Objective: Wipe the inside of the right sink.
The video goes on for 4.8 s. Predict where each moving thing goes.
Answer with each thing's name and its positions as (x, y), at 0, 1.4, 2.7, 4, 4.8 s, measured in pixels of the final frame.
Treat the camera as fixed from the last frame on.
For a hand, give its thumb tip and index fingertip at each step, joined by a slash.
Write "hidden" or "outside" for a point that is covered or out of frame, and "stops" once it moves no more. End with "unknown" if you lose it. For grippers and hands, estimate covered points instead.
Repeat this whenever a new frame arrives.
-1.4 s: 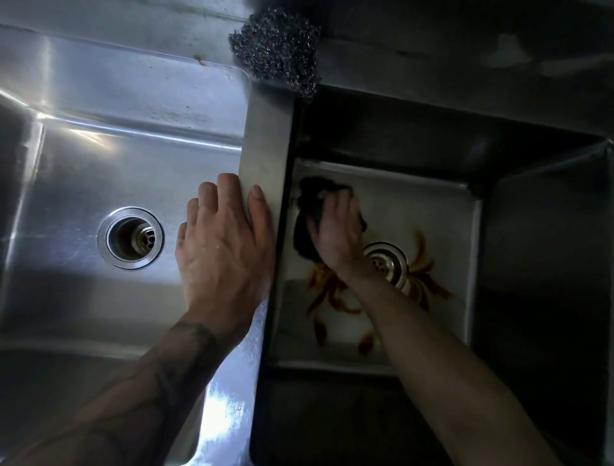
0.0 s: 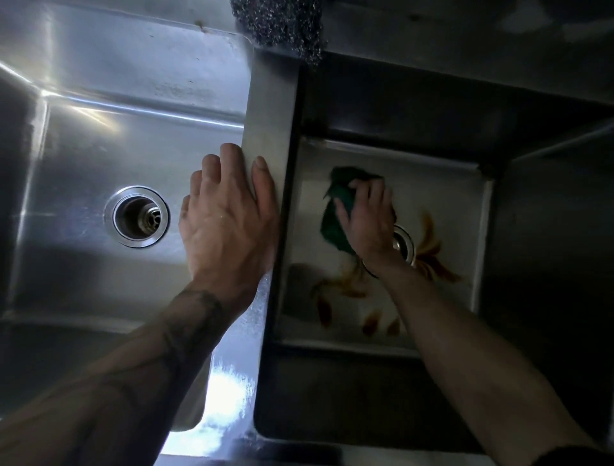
dark green cleaning cloth: (344, 207) (304, 253) (308, 305) (334, 298) (324, 290)
right hand: (339, 200)/(357, 190) (294, 259)/(309, 241) (307, 328)/(309, 302) (334, 307)/(335, 284) (323, 302)/(326, 279)

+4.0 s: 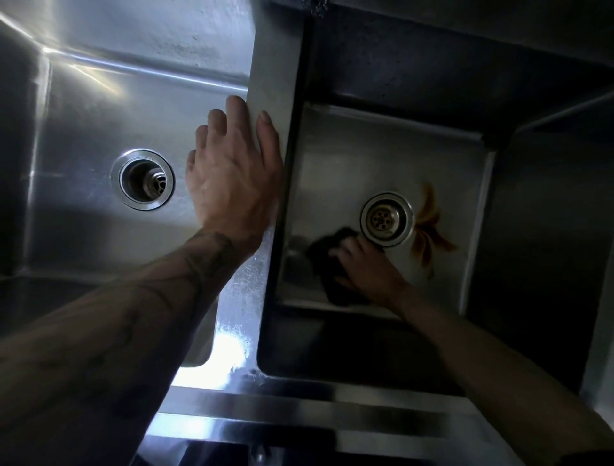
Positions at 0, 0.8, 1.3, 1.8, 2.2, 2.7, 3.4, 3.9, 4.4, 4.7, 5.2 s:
dark green cleaning cloth: (333, 263) (324, 256) (340, 239) (351, 247) (354, 253) (350, 285) (370, 271) (379, 288) (391, 274) (394, 284) (415, 263)
left hand: (262, 115)/(244, 126) (258, 114)/(243, 127) (261, 115)/(242, 126) (263, 173)/(241, 170) (268, 185)/(238, 174) (266, 183)/(237, 171) (266, 185)/(238, 172) (266, 184)/(240, 175) stops
right hand: (333, 272)/(335, 250) (322, 267)/(326, 245) (335, 239)/(348, 224) (348, 255)/(364, 232) (353, 258)/(367, 238) (354, 303)/(359, 277) (370, 280)/(382, 258) (386, 312)/(388, 285) (393, 280)/(403, 259) (398, 305)/(402, 280) (413, 265)/(429, 247)

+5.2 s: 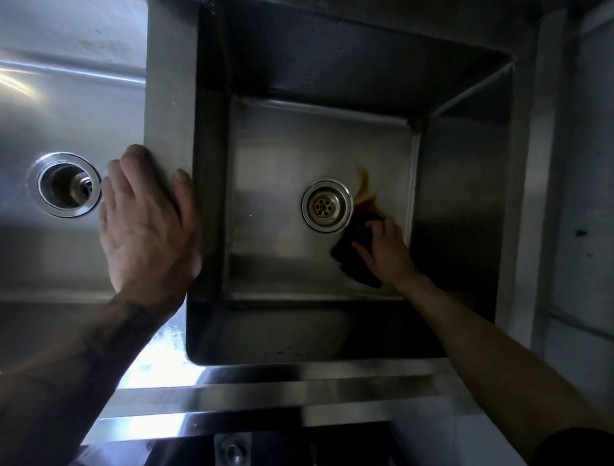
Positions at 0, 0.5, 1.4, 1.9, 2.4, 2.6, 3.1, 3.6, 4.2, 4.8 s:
dark green cleaning cloth: (358, 245) (364, 231) (342, 229) (380, 195) (359, 167) (354, 182) (360, 172) (322, 203) (317, 211) (321, 201)
right hand: (356, 247)/(369, 229) (360, 237)/(379, 223) (342, 235)/(355, 215) (378, 200)/(397, 188) (352, 173)/(368, 153) (354, 192)/(360, 168) (361, 183)/(370, 161) (317, 214)/(322, 187) (329, 197)/(328, 183) (311, 210)/(330, 192)

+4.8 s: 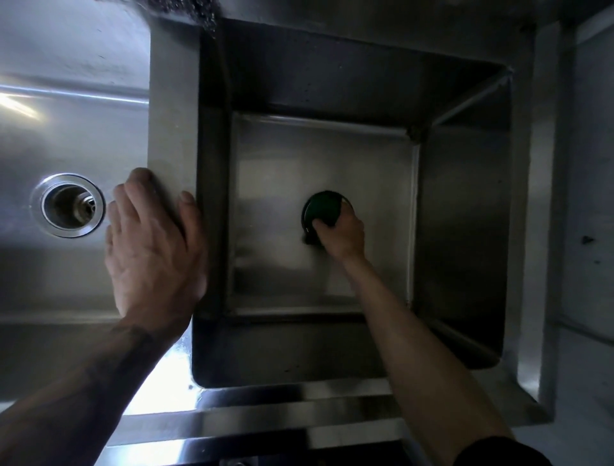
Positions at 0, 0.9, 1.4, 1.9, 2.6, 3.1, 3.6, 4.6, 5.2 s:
dark green cleaning cloth: (323, 213) (326, 159) (299, 143) (229, 106) (224, 101) (232, 137) (227, 153) (223, 182) (224, 195)
right hand: (314, 222)/(332, 204) (312, 170)/(345, 148) (290, 160)/(315, 134) (217, 97)/(226, 91) (201, 82)/(213, 89) (205, 114)/(219, 121) (210, 132)/(218, 141) (208, 173)/(214, 167) (209, 179)/(215, 186)

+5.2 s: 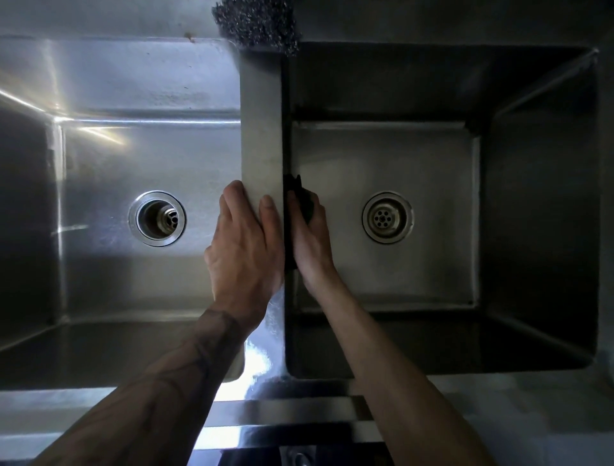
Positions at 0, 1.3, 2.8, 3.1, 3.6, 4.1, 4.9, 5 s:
dark green cleaning cloth: (298, 203) (302, 262) (298, 144) (302, 141) (301, 264) (312, 316) (328, 329) (328, 332)
left hand: (258, 202)/(250, 201) (258, 203)/(249, 205) (247, 206)/(248, 201) (252, 202)/(249, 201) (257, 200)/(251, 202) (250, 229)/(247, 225) (272, 298)/(235, 279) (272, 298)/(233, 276)
right hand: (288, 190)/(287, 195) (288, 252)/(288, 246) (283, 124)/(279, 136) (286, 131)/(288, 130) (285, 251)/(283, 253) (301, 313)/(297, 300) (323, 330)/(320, 317) (327, 329)/(322, 316)

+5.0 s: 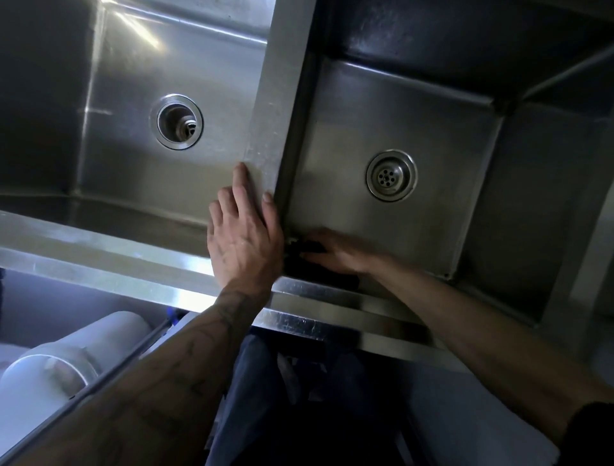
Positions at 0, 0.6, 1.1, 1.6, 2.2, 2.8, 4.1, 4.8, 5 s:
dark green cleaning cloth: (307, 256) (325, 262) (344, 268) (354, 270) (373, 272) (405, 284) (442, 290) (291, 250) (328, 264)
right hand: (306, 250)/(305, 242) (324, 260)/(321, 253) (333, 265)/(332, 260) (351, 269)/(349, 265) (372, 272)/(368, 267) (402, 287)/(399, 280) (431, 288)/(436, 290) (275, 245)/(276, 246) (324, 269)/(323, 267)

